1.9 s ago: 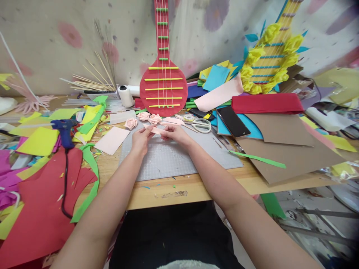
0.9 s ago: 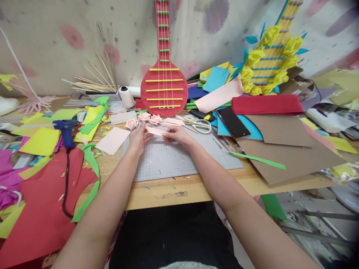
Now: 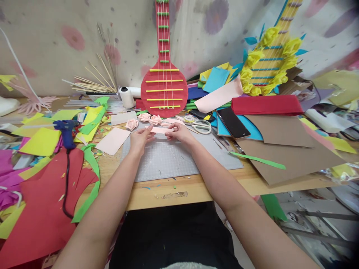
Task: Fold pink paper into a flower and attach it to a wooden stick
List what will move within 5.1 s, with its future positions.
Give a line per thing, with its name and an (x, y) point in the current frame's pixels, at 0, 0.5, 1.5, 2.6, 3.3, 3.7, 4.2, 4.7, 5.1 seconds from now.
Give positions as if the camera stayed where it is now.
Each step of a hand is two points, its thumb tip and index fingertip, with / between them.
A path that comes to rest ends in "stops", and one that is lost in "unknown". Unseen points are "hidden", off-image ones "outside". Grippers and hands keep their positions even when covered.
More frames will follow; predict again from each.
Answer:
narrow folded pink paper strip: (160, 130) (161, 129) (170, 124) stops
small pink paper sheet: (113, 140) (113, 140) (116, 138) (159, 137) (158, 134) (158, 136) stops
left hand: (153, 127)/(152, 129) (153, 129)/(151, 129) (125, 136)/(126, 137) (160, 143)/(156, 138) (150, 136)/(145, 131) (149, 136)/(144, 130) (148, 137)/(144, 131) (148, 138)/(144, 133) (148, 138)/(147, 137)
right hand: (164, 134)/(169, 129) (170, 130)/(175, 126) (174, 129)/(176, 129) (168, 140)/(164, 132) (170, 134)/(170, 128) (170, 134)/(169, 127) (168, 134)/(169, 129) stops

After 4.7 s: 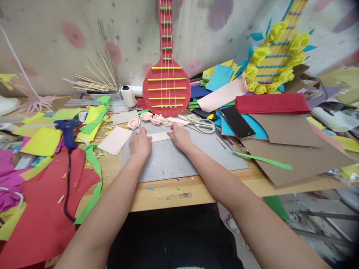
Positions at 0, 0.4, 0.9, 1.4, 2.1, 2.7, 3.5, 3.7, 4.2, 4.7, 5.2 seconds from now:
small pink paper sheet: (159, 137) (159, 136) (159, 136) (160, 136) (157, 137) (158, 136) (154, 139) (153, 137) (158, 134) (159, 128) (160, 130)
left hand: (150, 137)/(146, 133) (150, 137)/(149, 136) (157, 139)/(150, 137) (158, 140)/(149, 137) (139, 141)/(143, 131) (153, 136)/(154, 131) (151, 136)/(152, 130) (150, 131)/(148, 127) (156, 137)/(148, 125) (155, 136)/(148, 126) (154, 141)/(156, 141)
right hand: (168, 133)/(171, 128) (169, 133)/(171, 130) (162, 134)/(171, 130) (177, 135)/(174, 131) (166, 136)/(163, 131) (164, 135)/(162, 134) (159, 139)/(156, 138) (160, 135)/(156, 136) (167, 137)/(161, 137) (168, 138)/(163, 139) (163, 137)/(165, 139)

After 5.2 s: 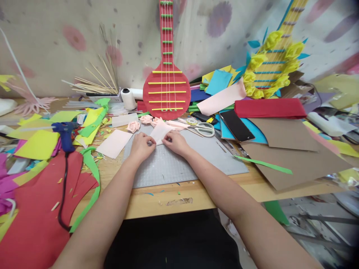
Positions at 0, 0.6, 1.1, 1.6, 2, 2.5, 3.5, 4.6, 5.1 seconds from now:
left hand: (154, 144)/(156, 144) (158, 142)/(155, 143) (158, 142)/(158, 140) (151, 143)/(157, 140) (147, 143)/(156, 140) (150, 146)/(157, 136) (148, 142)/(152, 136) (159, 145)/(157, 146) (159, 144)/(156, 145)
right hand: (163, 141)/(165, 142) (162, 140)/(165, 141) (161, 141)/(163, 137) (170, 140)/(166, 136) (169, 141)/(167, 136) (170, 141)/(166, 138) (168, 138)/(167, 132) (167, 145)/(161, 137) (164, 147)/(160, 138)

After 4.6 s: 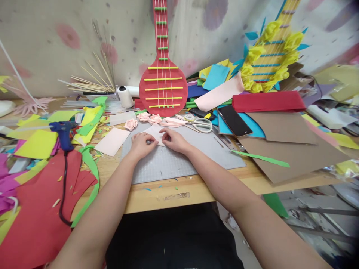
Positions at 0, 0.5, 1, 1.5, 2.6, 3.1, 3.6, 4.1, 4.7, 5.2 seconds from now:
left hand: (157, 142)/(155, 143) (157, 141)/(154, 142) (157, 141)/(154, 142) (158, 142)/(156, 141) (158, 143)/(156, 141) (149, 142)/(156, 141) (154, 142)/(155, 141) (145, 140)/(151, 136) (151, 141)/(153, 138) (152, 141)/(153, 137)
right hand: (164, 141)/(159, 134) (162, 144)/(158, 135) (162, 142)/(157, 136) (162, 143)/(158, 136) (164, 146)/(157, 138) (162, 145)/(157, 136) (161, 146)/(157, 135) (166, 133)/(165, 127) (171, 129)/(170, 127) (159, 146)/(159, 140)

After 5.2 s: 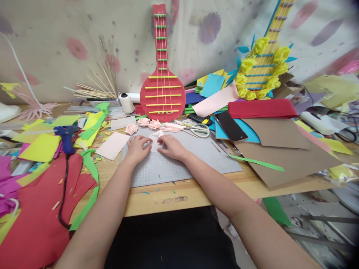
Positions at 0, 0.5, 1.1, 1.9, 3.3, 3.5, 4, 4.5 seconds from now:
left hand: (151, 145)/(152, 141) (152, 143)/(154, 140) (152, 147)/(152, 146) (152, 145)/(152, 145) (144, 145)/(150, 141) (147, 145)/(150, 142) (159, 149)/(159, 149) (158, 145)/(159, 137)
right hand: (159, 150)/(158, 144) (159, 151)/(157, 146) (159, 144)/(157, 142) (160, 143)/(157, 142) (161, 144)/(160, 141) (165, 142)/(161, 143) (167, 143)/(162, 144) (163, 144)/(161, 141)

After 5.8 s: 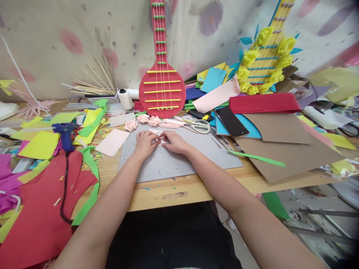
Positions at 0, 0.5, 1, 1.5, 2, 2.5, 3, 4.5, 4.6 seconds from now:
left hand: (160, 141)/(159, 140) (159, 141)/(160, 141) (158, 143)/(159, 140) (155, 143)/(159, 140) (145, 140)/(154, 132) (150, 140)/(153, 136) (154, 140)/(157, 135) stops
right hand: (162, 144)/(160, 138) (162, 143)/(161, 138) (162, 144)/(161, 139) (157, 143)/(161, 138) (161, 143)/(161, 137) (162, 143)/(157, 139) (169, 139)/(164, 134) (167, 135)/(165, 135) (167, 135)/(164, 135)

